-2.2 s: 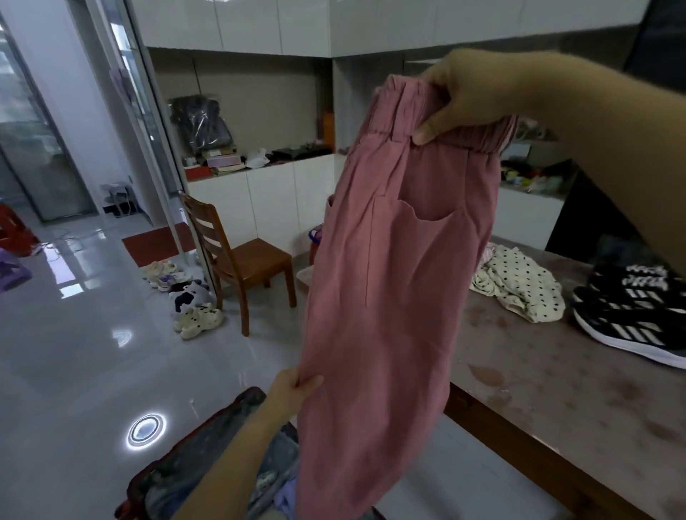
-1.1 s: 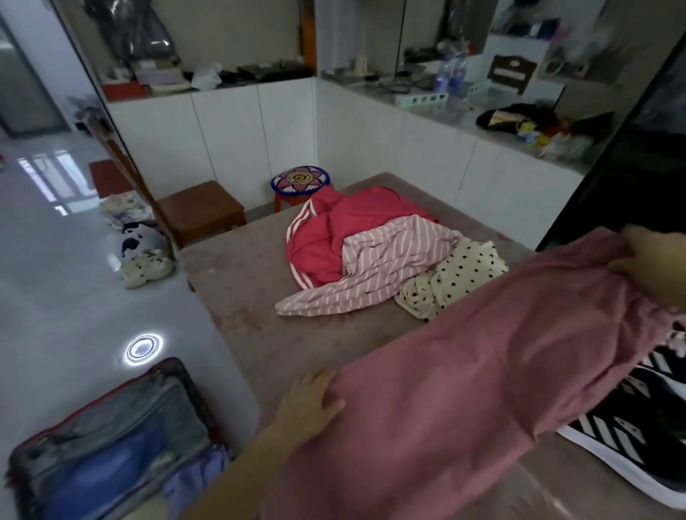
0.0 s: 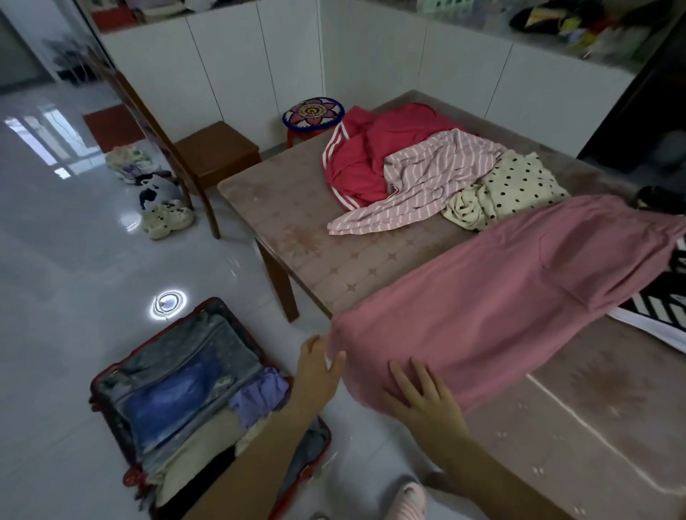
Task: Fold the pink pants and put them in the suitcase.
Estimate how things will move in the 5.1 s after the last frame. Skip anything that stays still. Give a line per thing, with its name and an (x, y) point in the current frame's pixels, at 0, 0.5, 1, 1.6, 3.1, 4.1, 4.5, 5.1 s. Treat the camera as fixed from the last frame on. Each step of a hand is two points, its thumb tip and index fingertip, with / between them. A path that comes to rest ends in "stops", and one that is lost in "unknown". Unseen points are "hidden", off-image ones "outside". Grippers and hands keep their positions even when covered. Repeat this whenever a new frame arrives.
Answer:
pink pants: (493, 302) (476, 308) (474, 313) (474, 322) (416, 350) (390, 380) (360, 394) (482, 340)
left hand: (343, 352)/(330, 341) (349, 373)/(353, 390) (357, 339)/(332, 317) (360, 355)/(357, 349) (285, 332)/(282, 337) (254, 410)/(283, 365) (189, 424)/(223, 412) (350, 264)/(342, 278)
right hand: (404, 406)/(388, 395) (412, 394)/(393, 369) (407, 435)/(405, 414) (413, 431)/(417, 411) (382, 412)/(410, 398) (324, 470)/(310, 452) (275, 504)/(274, 470) (436, 410)/(414, 407)

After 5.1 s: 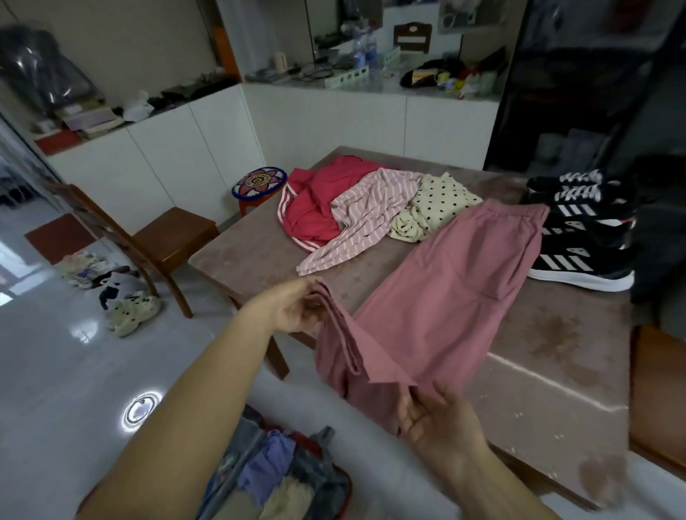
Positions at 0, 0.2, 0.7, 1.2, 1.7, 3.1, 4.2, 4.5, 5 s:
pink pants: (439, 311) (437, 305) (448, 302) (449, 297) (446, 303) (451, 304) (494, 282) (491, 277) (492, 310)
left hand: (326, 285)/(322, 297) (375, 254)/(376, 274) (396, 321)/(369, 315) (357, 368)/(338, 364) (335, 376)/(334, 373) (342, 413)/(369, 352) (441, 313)/(444, 297) (431, 315)/(424, 301) (434, 351)/(417, 352)
right hand: (423, 378)/(406, 379) (467, 345)/(443, 347) (454, 322)/(457, 324) (460, 315)/(472, 324) (411, 422)/(421, 435) (432, 449)/(399, 404) (518, 344)/(537, 307) (518, 315)/(519, 284) (547, 366)/(520, 352)

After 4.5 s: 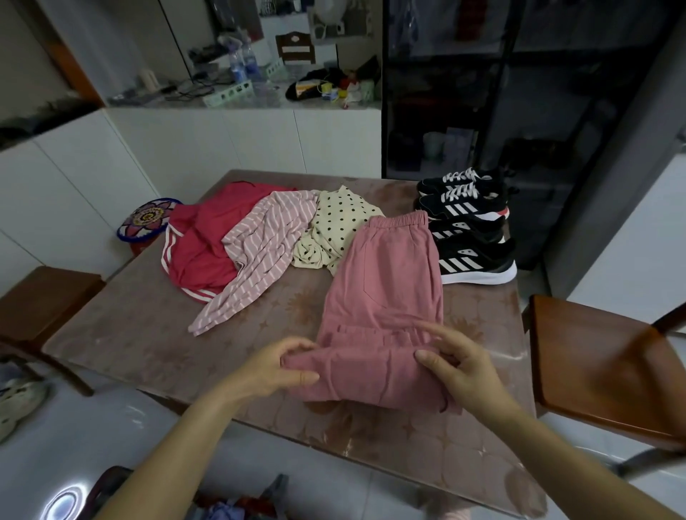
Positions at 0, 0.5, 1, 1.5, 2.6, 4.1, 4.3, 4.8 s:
pink pants: (381, 316) (381, 365) (385, 312) (390, 319) (384, 316) (400, 374) (409, 396) (406, 359)
left hand: (323, 381)/(322, 354) (323, 440)/(312, 434) (343, 255)/(330, 237) (369, 315)/(355, 295) (333, 380)/(325, 380) (384, 414)/(371, 410) (426, 372)/(428, 367) (322, 319)/(361, 350)
right hand: (414, 353)/(408, 322) (439, 430)/(415, 409) (418, 239)/(413, 233) (384, 280)/(382, 265) (412, 366)/(438, 364) (456, 410)/(454, 420) (455, 411)/(461, 423) (435, 326)/(440, 340)

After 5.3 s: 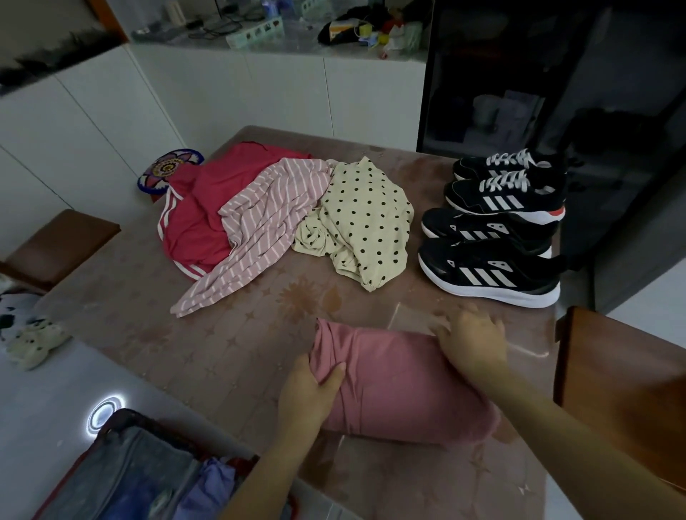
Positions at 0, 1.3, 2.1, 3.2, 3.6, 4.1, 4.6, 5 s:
pink pants: (402, 384) (395, 395) outside outside outside outside outside outside
left hand: (343, 360)/(322, 359) (350, 375)/(345, 370) outside outside outside outside outside outside
right hand: (435, 321)/(436, 324) (402, 378)/(397, 330) outside/(115, 496) (241, 494)/(251, 484) (238, 502)/(246, 491) outside outside outside

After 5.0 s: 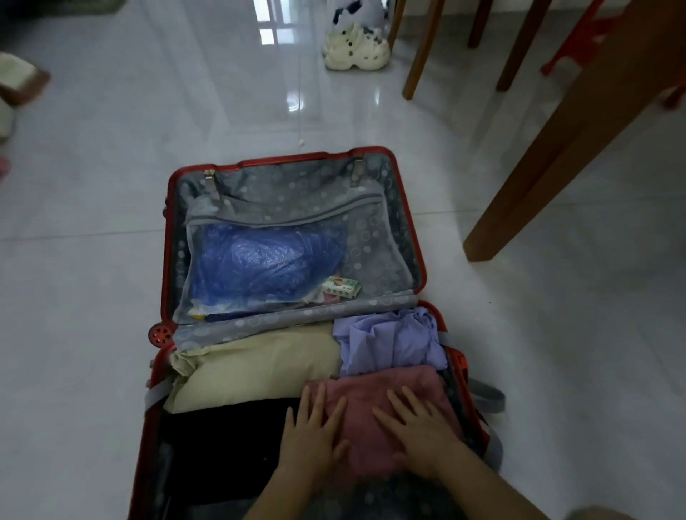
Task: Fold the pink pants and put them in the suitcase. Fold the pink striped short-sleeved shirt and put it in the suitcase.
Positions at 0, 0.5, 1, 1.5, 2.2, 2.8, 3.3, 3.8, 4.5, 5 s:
left hand: (349, 439)/(341, 398) (445, 321)/(433, 237) unknown

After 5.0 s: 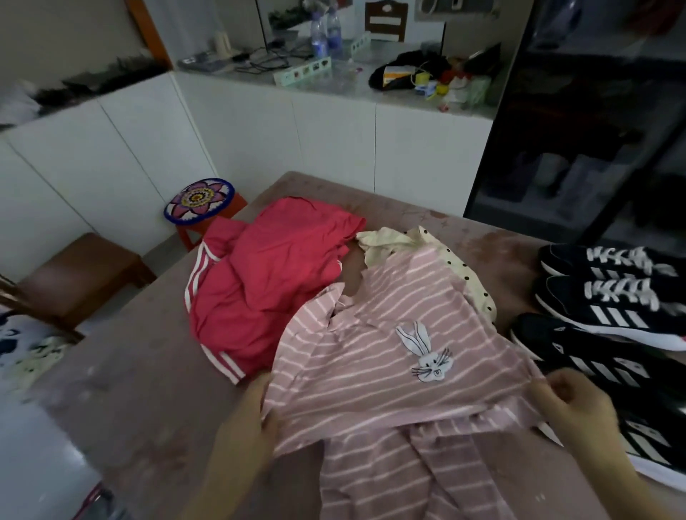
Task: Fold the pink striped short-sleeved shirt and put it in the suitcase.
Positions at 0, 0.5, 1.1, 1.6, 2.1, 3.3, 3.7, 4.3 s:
pink striped short-sleeved shirt: (397, 386) (404, 466) (393, 427) (338, 312) (351, 323) (378, 455) (395, 423) (401, 464)
left hand: (278, 414)/(276, 370) (300, 398)/(283, 381) (298, 338)/(289, 338) (213, 205)/(210, 220) (281, 279)/(265, 248) outside outside outside
right hand: (527, 390)/(539, 403) (486, 385)/(509, 393) (430, 314)/(438, 310) (410, 181)/(415, 181) (383, 253)/(383, 225) (497, 489)/(495, 490) unknown

